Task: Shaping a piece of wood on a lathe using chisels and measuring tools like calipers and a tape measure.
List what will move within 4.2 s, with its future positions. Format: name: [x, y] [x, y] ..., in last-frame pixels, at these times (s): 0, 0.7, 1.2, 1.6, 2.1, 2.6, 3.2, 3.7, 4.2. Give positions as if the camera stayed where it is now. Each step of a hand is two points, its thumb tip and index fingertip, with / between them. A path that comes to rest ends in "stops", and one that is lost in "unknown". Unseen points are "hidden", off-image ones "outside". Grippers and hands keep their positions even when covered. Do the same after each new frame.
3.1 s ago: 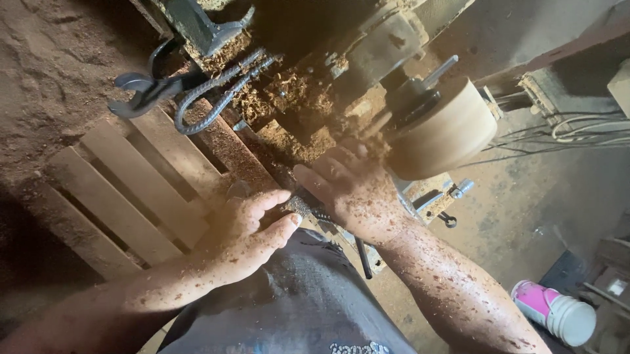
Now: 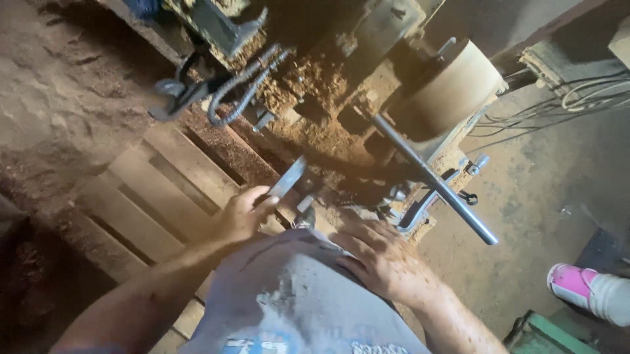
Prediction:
short flat steel chisel: [282, 185] [346, 130] [341, 124] stops
yellow and black tape measure: hidden hidden hidden hidden hidden hidden [34, 12] [297, 253] [324, 166]
left hand: [273, 199]/[271, 193] [338, 142]/[338, 137] [202, 239]/[208, 236] [125, 168]/[116, 146] [159, 17]/outside outside outside [306, 283]/[314, 232] [330, 186]/[347, 158]
right hand: [335, 265]/[330, 243] [380, 284]/[377, 274] [367, 264]/[357, 255] [288, 226]/[289, 220] [246, 209]/[251, 210] [240, 203]/[246, 203] [258, 195]/[264, 191] [320, 265]/[321, 242] [367, 212]/[366, 201]

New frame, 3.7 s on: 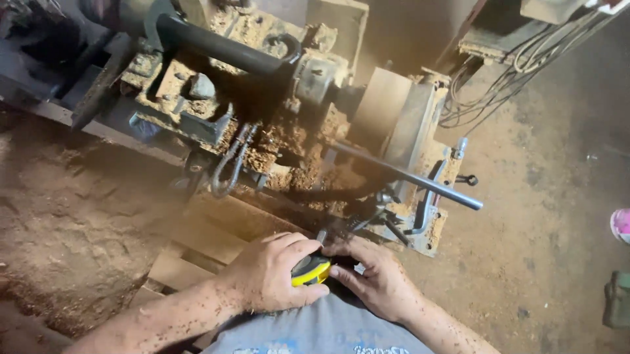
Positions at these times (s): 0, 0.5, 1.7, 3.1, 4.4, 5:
yellow and black tape measure: [310, 270] [301, 193] [316, 78] stops
left hand: [324, 291]/[319, 250] [309, 206]/[319, 182] [327, 80]/[338, 70] [330, 84]/[340, 70] stops
right hand: [327, 271]/[323, 253] [344, 215]/[341, 207] [384, 95]/[389, 96] [390, 97]/[392, 93] stops

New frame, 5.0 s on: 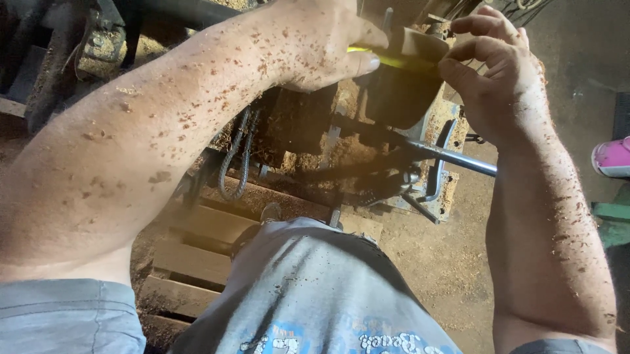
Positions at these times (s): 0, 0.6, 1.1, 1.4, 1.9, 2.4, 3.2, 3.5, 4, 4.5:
yellow and black tape measure: [354, 50] [359, 51] [377, 71] [379, 71] [391, 61] [392, 65] [390, 64] stops
left hand: [375, 63]/[379, 38] [375, 52]/[387, 36] [360, 54]/[384, 52] [370, 50]/[392, 52] [364, 63]/[379, 74] [371, 63]/[383, 64] [379, 54]/[382, 61] [372, 54]/[384, 54] [371, 51]/[384, 53] [373, 54]/[381, 63]
right hand: [445, 68]/[444, 66] [443, 71]/[443, 75] [447, 84]/[446, 88] [425, 87]/[443, 92] [430, 75]/[434, 66] [432, 81]/[428, 69] [430, 77]/[435, 70] [430, 76]/[436, 71] [430, 77]/[436, 70] [435, 77]/[438, 69]

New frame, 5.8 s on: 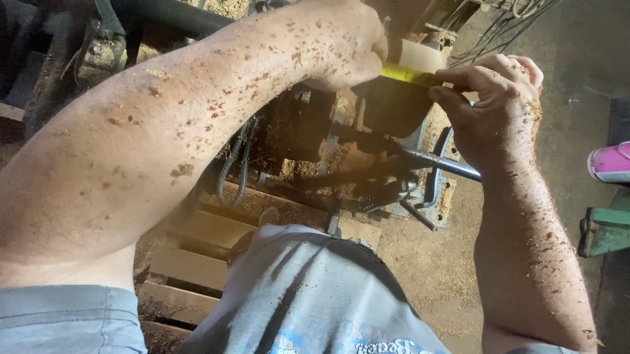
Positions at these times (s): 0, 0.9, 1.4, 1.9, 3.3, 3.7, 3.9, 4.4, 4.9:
yellow and black tape measure: [387, 70] [361, 118] [336, 241] [341, 257] hidden hidden hidden hidden hidden
left hand: [368, 67]/[376, 72] [375, 117]/[377, 109] [349, 256]/[347, 223] [355, 274]/[350, 236] [168, 132]/[173, 132] [128, 223]/[150, 161] [205, 232]/[198, 234] [332, 276]/[321, 273] [249, 294]/[252, 281]
right hand: [432, 83]/[435, 77] [411, 144]/[420, 127] [358, 252]/[364, 235] [368, 271]/[367, 250] [313, 244]/[315, 256] [355, 259]/[353, 264] [384, 281]/[383, 277] [451, 228]/[450, 223] [446, 192]/[443, 191]

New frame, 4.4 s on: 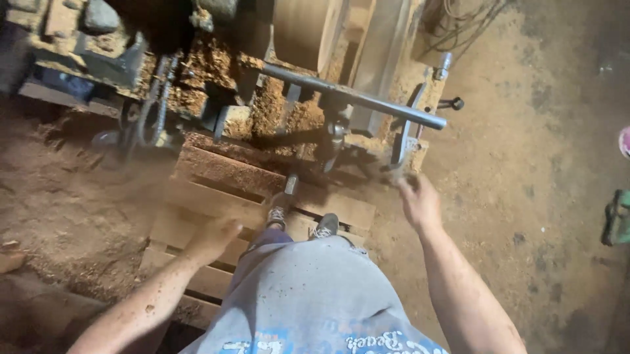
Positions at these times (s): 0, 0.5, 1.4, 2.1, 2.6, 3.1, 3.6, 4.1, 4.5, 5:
long dark flat chisel: [405, 128] [410, 131] [370, 176] [365, 164] stops
left hand: [252, 225]/[250, 225] [194, 248]/[198, 236] [376, 104]/[378, 112] [379, 127]/[370, 91] [377, 112]/[367, 90] [380, 118]/[378, 81] [380, 111]/[379, 76] [378, 108]/[379, 77] [380, 111]/[372, 78] [384, 105]/[379, 77]
right hand: [396, 185]/[399, 181] [394, 147]/[396, 147] [370, 183]/[363, 192] [363, 168]/[355, 189] [363, 165]/[353, 185] [365, 163]/[354, 182] [365, 161]/[355, 179] [366, 159]/[359, 180] stops

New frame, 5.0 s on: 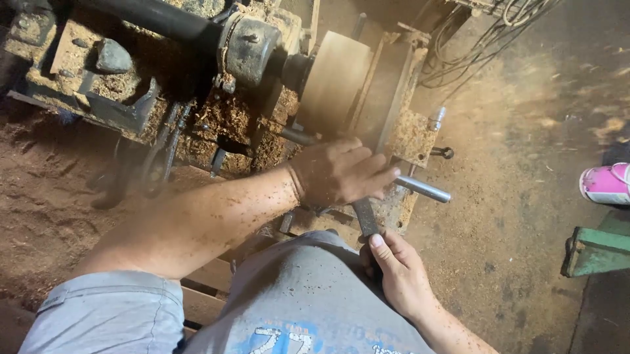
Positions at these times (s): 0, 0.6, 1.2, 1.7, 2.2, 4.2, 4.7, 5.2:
left hand: [397, 191]/[393, 163] [396, 185]/[389, 168] [343, 155]/[326, 183] [276, 184]/[346, 154] [293, 170]/[382, 148] [385, 170]/[386, 172] [353, 142]/[386, 156] [329, 154]/[401, 168]

